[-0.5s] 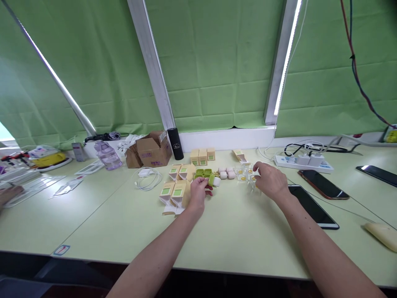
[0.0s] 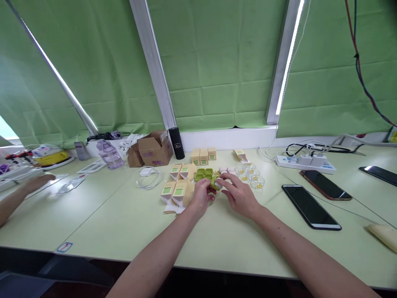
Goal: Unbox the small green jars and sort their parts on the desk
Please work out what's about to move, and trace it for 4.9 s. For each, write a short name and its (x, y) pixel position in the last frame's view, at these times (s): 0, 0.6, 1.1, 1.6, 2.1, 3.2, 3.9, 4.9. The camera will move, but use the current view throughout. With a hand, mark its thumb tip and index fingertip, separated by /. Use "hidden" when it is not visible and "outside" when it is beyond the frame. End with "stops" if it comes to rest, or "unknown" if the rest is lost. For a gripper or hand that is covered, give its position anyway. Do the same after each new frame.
green jar shell: (215, 183) (222, 181) (223, 180) (225, 184) (225, 185) (222, 185) (221, 182) (216, 177)
white inner jar: (220, 183) (227, 180) (228, 181) (227, 184) (227, 184) (224, 184) (226, 181) (242, 170)
left hand: (214, 183)/(212, 184) (213, 177)/(212, 183) (213, 175)/(210, 179) (222, 183)/(221, 179) (225, 184)/(224, 177) (219, 184)/(223, 180) (224, 188)/(222, 176) (218, 180)/(214, 173)
right hand: (227, 189)/(216, 181) (226, 183)/(223, 176) (226, 183)/(229, 177) (225, 189)/(228, 177) (225, 189)/(225, 178) (225, 187)/(219, 181) (226, 183)/(224, 179) (244, 167)/(240, 171)

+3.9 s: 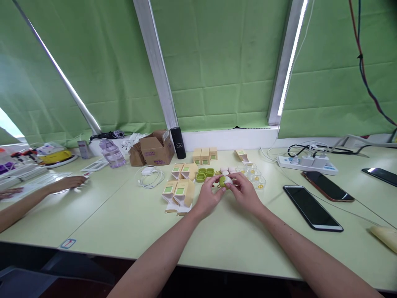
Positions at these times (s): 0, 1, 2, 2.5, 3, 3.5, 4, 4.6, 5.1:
green jar shell: (222, 181) (218, 177) (215, 175) (215, 175) (216, 175) (216, 175) (216, 176) (217, 175) (221, 178)
white inner jar: (228, 180) (243, 170) (244, 169) (243, 169) (237, 176) (235, 179) stops
left hand: (226, 188)/(224, 176) (220, 180)/(216, 172) (217, 177)/(212, 169) (217, 177)/(212, 169) (217, 178)/(213, 170) (217, 177)/(213, 170) (217, 178)/(213, 170) (219, 180)/(213, 171) (225, 185)/(216, 174)
right hand: (227, 182)/(226, 178) (246, 167)/(242, 171) (240, 171)/(241, 164) (240, 174)/(246, 164) (242, 180)/(234, 174) (241, 181)/(235, 178) (241, 182)/(233, 179) (241, 181)/(235, 173) (229, 187)/(226, 178)

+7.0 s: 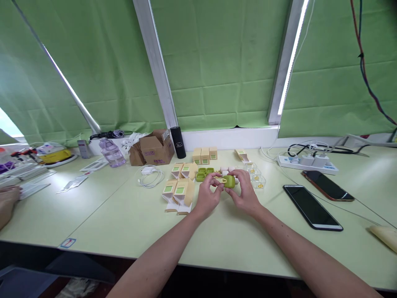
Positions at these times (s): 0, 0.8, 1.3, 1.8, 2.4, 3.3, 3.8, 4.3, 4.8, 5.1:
left hand: (224, 183)/(221, 177) (222, 184)/(223, 181) (221, 184)/(223, 183) (221, 184)/(223, 185) (222, 184)/(222, 179) (224, 188)/(224, 177) (224, 189)/(226, 178) stops
right hand: (227, 188)/(228, 177) (227, 189)/(226, 177) (226, 190)/(224, 178) (225, 190)/(223, 179) (228, 184)/(223, 174) (231, 186)/(224, 175) (231, 184)/(226, 182) (232, 183)/(227, 183) stops

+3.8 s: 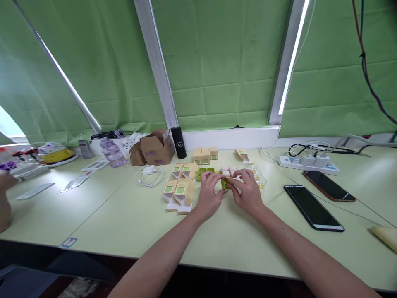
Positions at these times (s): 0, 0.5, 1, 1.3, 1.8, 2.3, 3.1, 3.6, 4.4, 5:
green jar shell: (226, 183) (226, 184) (227, 185) (226, 184) (226, 183) (225, 182) (210, 172) (208, 171) (210, 171) (212, 173)
left hand: (225, 189)/(226, 178) (226, 190)/(227, 179) (226, 190)/(229, 179) (225, 189)/(229, 178) (224, 188)/(227, 176) (224, 187)/(226, 176) (213, 175)/(208, 168) (211, 173)/(205, 167) (212, 172)/(208, 168) (208, 173)/(211, 176)
right hand: (232, 184)/(226, 182) (232, 183)/(227, 183) (233, 183)/(229, 185) (233, 183)/(229, 186) (233, 183)/(228, 186) (233, 183)/(228, 186) (231, 181)/(227, 184) (224, 180)/(221, 182) (225, 187)/(223, 187) (223, 199)/(219, 198)

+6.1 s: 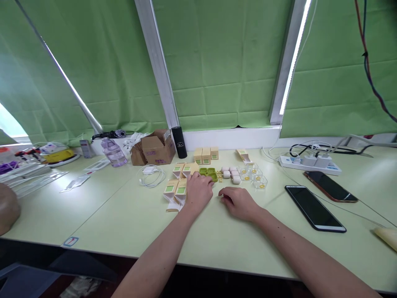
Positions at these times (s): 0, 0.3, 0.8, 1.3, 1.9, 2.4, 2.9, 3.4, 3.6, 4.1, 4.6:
left hand: (212, 183)/(214, 186) (211, 187)/(212, 195) (210, 190)/(208, 196) (206, 189)/(208, 195) (206, 189)/(207, 193) (207, 184)/(209, 184) (207, 173)/(210, 176) (210, 158)/(208, 150) (212, 159)/(210, 150) (214, 160)/(213, 152) (215, 158)/(216, 151)

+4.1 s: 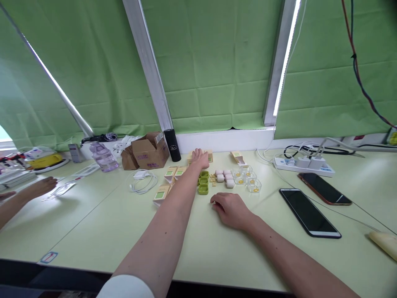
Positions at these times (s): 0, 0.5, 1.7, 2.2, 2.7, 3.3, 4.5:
small tan box with green label: (210, 157) (210, 157) (215, 199) (217, 198) (215, 199) (215, 198) (216, 193)
left hand: (208, 163)/(207, 155) (208, 161)/(210, 154) (210, 198)/(211, 192) (208, 193)/(209, 186) (204, 196)/(208, 187) (205, 195)/(208, 187) (217, 202)/(212, 188)
right hand: (217, 205)/(212, 205) (217, 205)/(211, 205) (228, 198)/(225, 199) (230, 198)/(225, 193) (228, 201)/(223, 188) (229, 193)/(225, 183) (225, 193)/(225, 181)

